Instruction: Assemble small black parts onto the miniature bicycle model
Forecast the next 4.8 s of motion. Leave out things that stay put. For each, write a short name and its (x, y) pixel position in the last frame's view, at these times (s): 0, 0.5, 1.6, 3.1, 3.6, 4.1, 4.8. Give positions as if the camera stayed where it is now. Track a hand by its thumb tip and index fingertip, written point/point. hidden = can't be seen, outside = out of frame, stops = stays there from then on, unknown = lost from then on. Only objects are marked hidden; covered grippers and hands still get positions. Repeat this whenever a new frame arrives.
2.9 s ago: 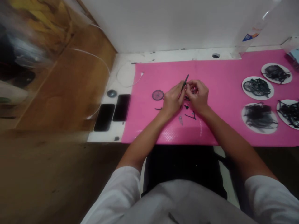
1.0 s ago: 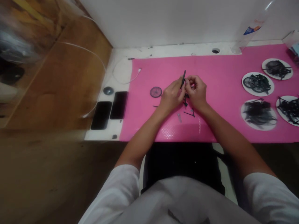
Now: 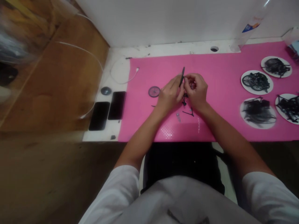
miniature bicycle model: (181, 82) (181, 82) (181, 82) (174, 79) (166, 76) (167, 77) (165, 74)
left hand: (183, 84)/(185, 75) (183, 84)/(185, 76) (181, 84)/(183, 77) (170, 74)/(171, 74) (156, 67)/(159, 64) (163, 68)/(165, 66) (159, 66)/(164, 65)
right hand: (184, 78)/(184, 78) (182, 79)/(184, 81) (182, 79)/(183, 81) (198, 75)/(193, 77) (188, 81)/(188, 84) unknown

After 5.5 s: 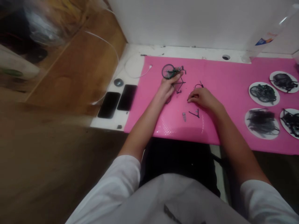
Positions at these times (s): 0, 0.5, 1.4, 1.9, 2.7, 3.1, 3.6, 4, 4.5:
small black bicycle saddle: (189, 101) (189, 88) (190, 84) (192, 83) (191, 84) (191, 84) (191, 84) (190, 84) (188, 83)
left hand: (179, 72)/(176, 65) (179, 72)/(179, 66) (189, 78)/(186, 74) (190, 84)/(187, 76) (191, 84)/(188, 78) (192, 84)/(189, 80) (193, 84)/(189, 79) (196, 85)/(190, 78) (193, 85)/(187, 76)
right hand: (186, 101)/(188, 101) (190, 90)/(188, 84) (190, 85)/(192, 86) (191, 84)/(193, 85) (188, 85)/(192, 87) (189, 86)/(191, 88) (189, 86)/(196, 81) (189, 86)/(193, 81) (189, 85)/(191, 79)

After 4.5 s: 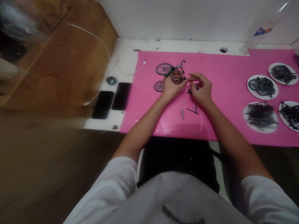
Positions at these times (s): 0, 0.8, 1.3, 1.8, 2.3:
left hand: (190, 80)/(184, 71) (185, 83)/(184, 76) (185, 82)/(184, 77) (185, 78)/(183, 76) (181, 72)/(183, 74)

